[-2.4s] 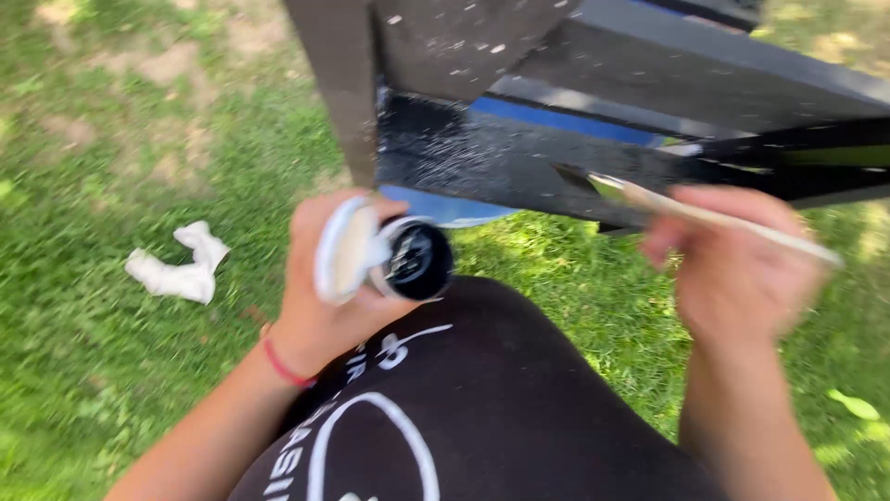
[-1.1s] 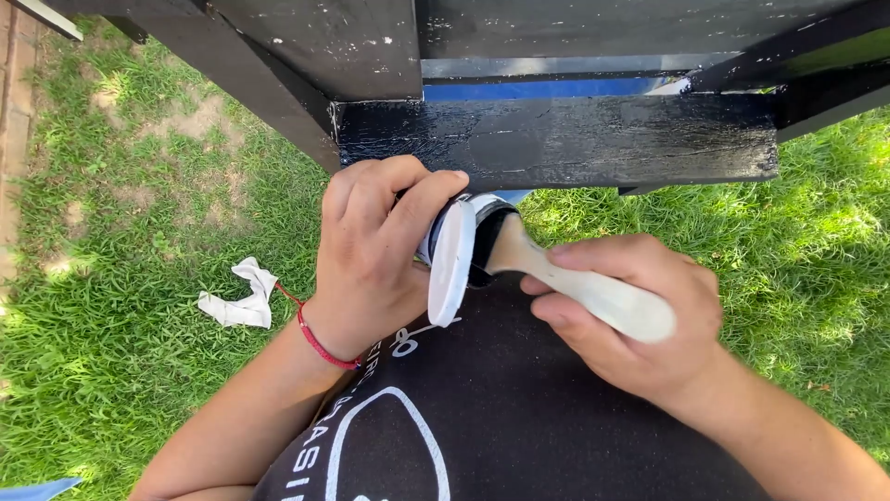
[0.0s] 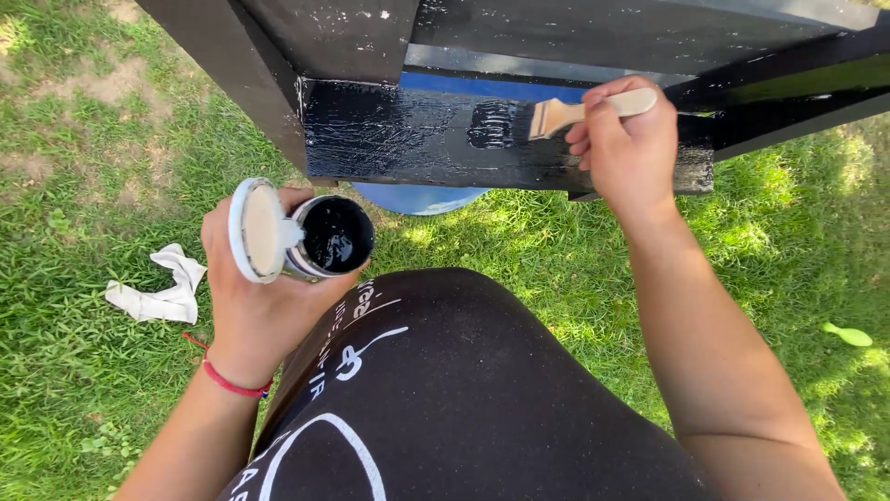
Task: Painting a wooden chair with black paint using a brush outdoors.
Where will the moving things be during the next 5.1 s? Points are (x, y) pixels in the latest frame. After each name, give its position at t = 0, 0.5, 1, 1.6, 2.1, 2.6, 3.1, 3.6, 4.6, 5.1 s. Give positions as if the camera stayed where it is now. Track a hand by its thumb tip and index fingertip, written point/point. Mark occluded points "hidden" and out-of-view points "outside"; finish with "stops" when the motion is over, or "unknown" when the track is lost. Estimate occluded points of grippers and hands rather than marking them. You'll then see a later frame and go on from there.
wooden-handled paintbrush: (573, 113) (527, 109) (633, 111) (430, 92) (674, 121) (394, 105) (422, 117) (539, 120) (641, 154) (521, 144)
jar of black paint with white flip lid: (327, 237) (325, 243) (326, 251) (279, 271) (305, 272) (246, 286) (232, 287) (231, 284) (294, 267) (291, 258)
left hand: (364, 244)/(316, 203) (355, 246)/(316, 216) (356, 263)/(315, 221) (303, 286)/(261, 230) (324, 281)/(285, 231) (271, 299)/(219, 247) (259, 299)/(204, 249) (256, 301)/(207, 246) (326, 285)/(282, 227) (326, 280)/(286, 225)
right hand: (597, 103)/(585, 104) (543, 96)/(527, 100) (641, 104)/(624, 109) (441, 80)/(434, 83) (688, 104)/(675, 115) (405, 97)/(410, 103) (413, 105)/(435, 151) (546, 118)/(553, 136) (659, 148)/(637, 153) (524, 130)/(523, 144)

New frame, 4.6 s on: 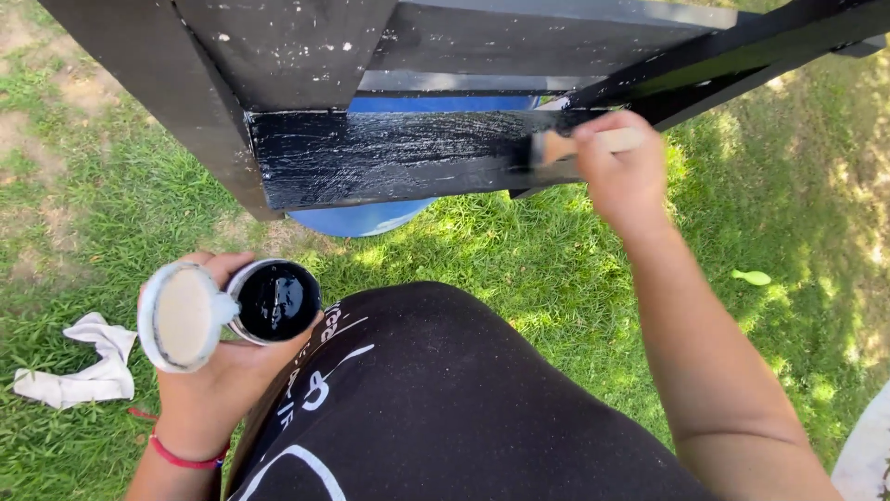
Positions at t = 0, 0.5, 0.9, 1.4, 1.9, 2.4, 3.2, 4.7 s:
wooden-handled paintbrush: (577, 145) (473, 148) (578, 141) (486, 154) (499, 120) (454, 140) (390, 223) (332, 142)
jar of black paint with white flip lid: (274, 301) (270, 292) (284, 295) (309, 294) (304, 301) (289, 304) (253, 312) outside
left hand: (309, 313)/(255, 261) (309, 307)/(258, 258) (319, 305)/(267, 254) (341, 310)/(299, 252) (337, 316)/(295, 258) (319, 324)/(272, 264) (289, 332)/(223, 268) outside
right hand: (591, 138)/(573, 144) (474, 136)/(475, 148) (577, 134)/(574, 138) (493, 135)/(494, 164) (499, 112)/(493, 115) (461, 129)/(445, 136) (404, 206)/(393, 226) (346, 145)/(314, 165)

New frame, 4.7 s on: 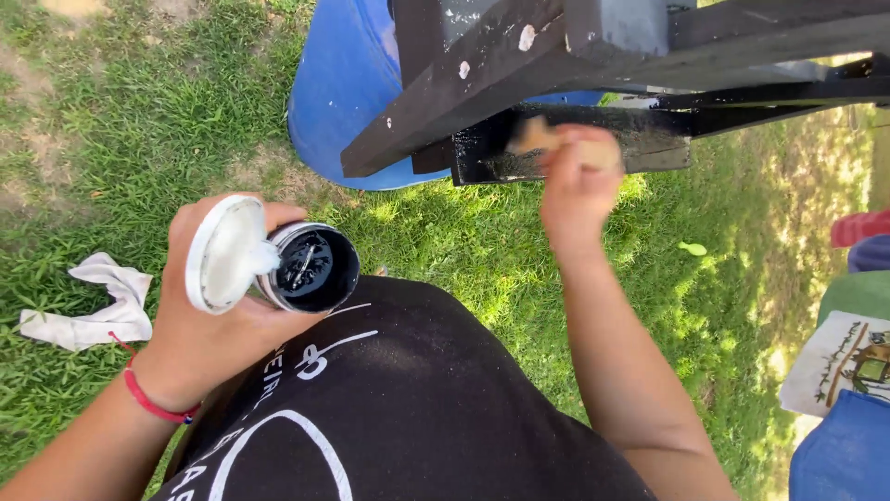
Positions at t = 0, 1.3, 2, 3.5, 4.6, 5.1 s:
wooden-handled paintbrush: (559, 143) (692, 142) (693, 126) (729, 189) (696, 194) (679, 207)
jar of black paint with white flip lid: (309, 267) (420, 244) (460, 248) (361, 276) (716, 216) (731, 212)
left hand: (345, 285)/(314, 228) (447, 271)/(427, 209) (486, 271)/(460, 207) (412, 307)/(358, 226) (702, 242)/(706, 187) (716, 238)/(712, 191)
right hand: (567, 147)/(539, 160) (699, 138)/(689, 141) (689, 118)/(674, 137) (733, 184)/(713, 185) (707, 193)/(693, 197) (687, 212)/(672, 201)

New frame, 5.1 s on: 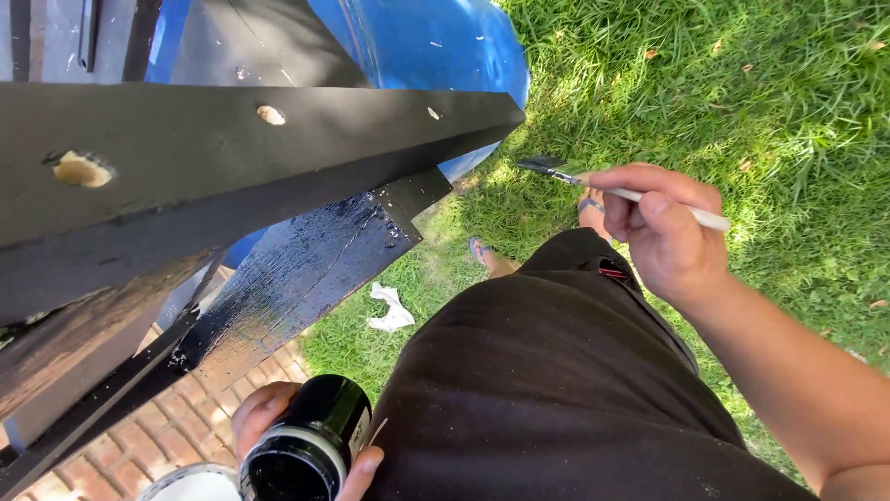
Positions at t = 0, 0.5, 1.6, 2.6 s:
wooden-handled paintbrush: (619, 193) (521, 197) (496, 146) (479, 176)
jar of black paint with white flip lid: (307, 444) (333, 440) (323, 437) (329, 433)
right hand: (645, 198)/(595, 184) (542, 168)/(534, 183) (501, 131)/(492, 140) (482, 183)/(467, 182)

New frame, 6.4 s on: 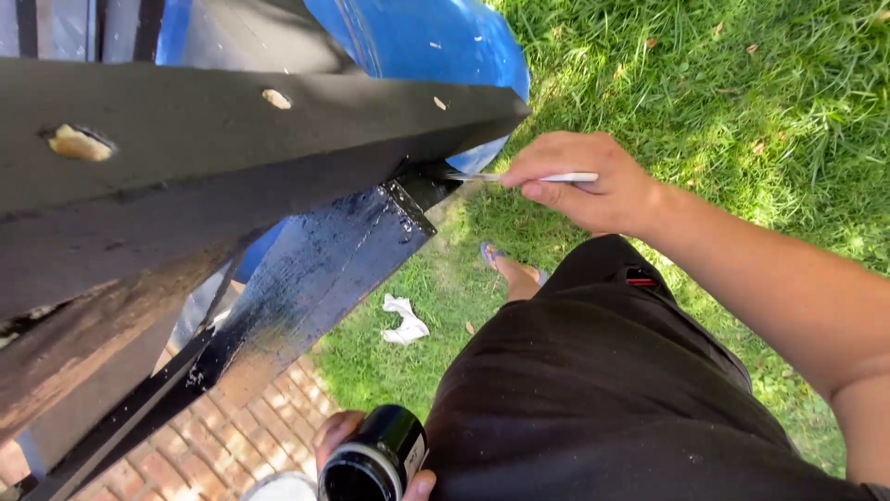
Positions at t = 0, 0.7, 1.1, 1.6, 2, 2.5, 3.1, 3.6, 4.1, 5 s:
wooden-handled paintbrush: (508, 178) (496, 171) (500, 162) (514, 201) (520, 212) (513, 145) (517, 218) (555, 227) (535, 255) (489, 236)
jar of black paint with white flip lid: (373, 458) (380, 473) (374, 470) (371, 463) (370, 463) (372, 462) (372, 461) (370, 464) (381, 498) (382, 484)
left hand: (432, 477)/(355, 422) (436, 486)/(363, 433) (431, 486)/(358, 435) (428, 473)/(356, 422) (427, 475)/(358, 420) (429, 473)/(356, 417) (429, 472)/(359, 419) (427, 480)/(357, 423) outside/(367, 445) (435, 499)/(368, 438)
right hand: (529, 193)/(509, 188) (496, 144)/(481, 169) (507, 141)/(488, 159) (527, 175)/(511, 185) (521, 182)/(506, 200) (510, 119)/(496, 142) (524, 223)/(506, 220) (587, 237)/(555, 222) (561, 278)/(534, 261) (511, 227)/(532, 235)

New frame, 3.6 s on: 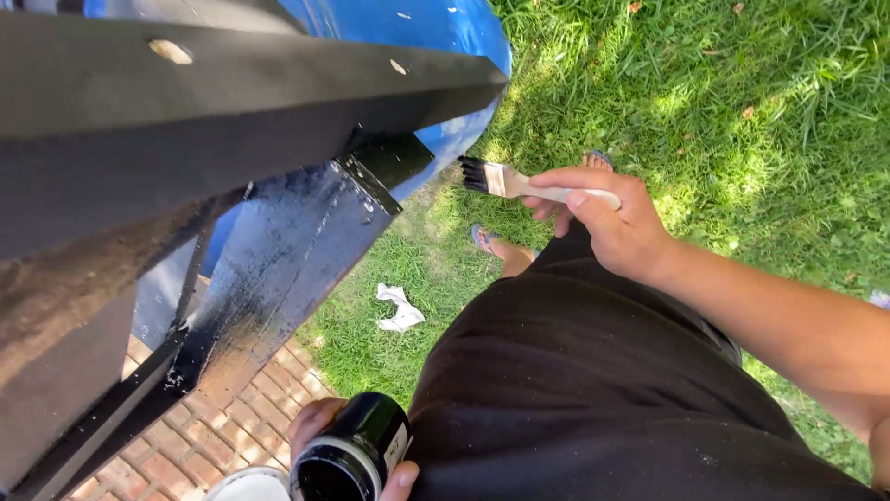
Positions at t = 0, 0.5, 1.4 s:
wooden-handled paintbrush: (537, 188) (517, 219) (464, 201)
jar of black paint with white flip lid: (350, 451) (361, 486) (365, 470)
left hand: (412, 463)/(335, 409) (425, 494)/(344, 432) (422, 481)/(348, 424)
right hand: (572, 196)/(536, 182) (546, 243)/(517, 226) (487, 189)/(511, 197)

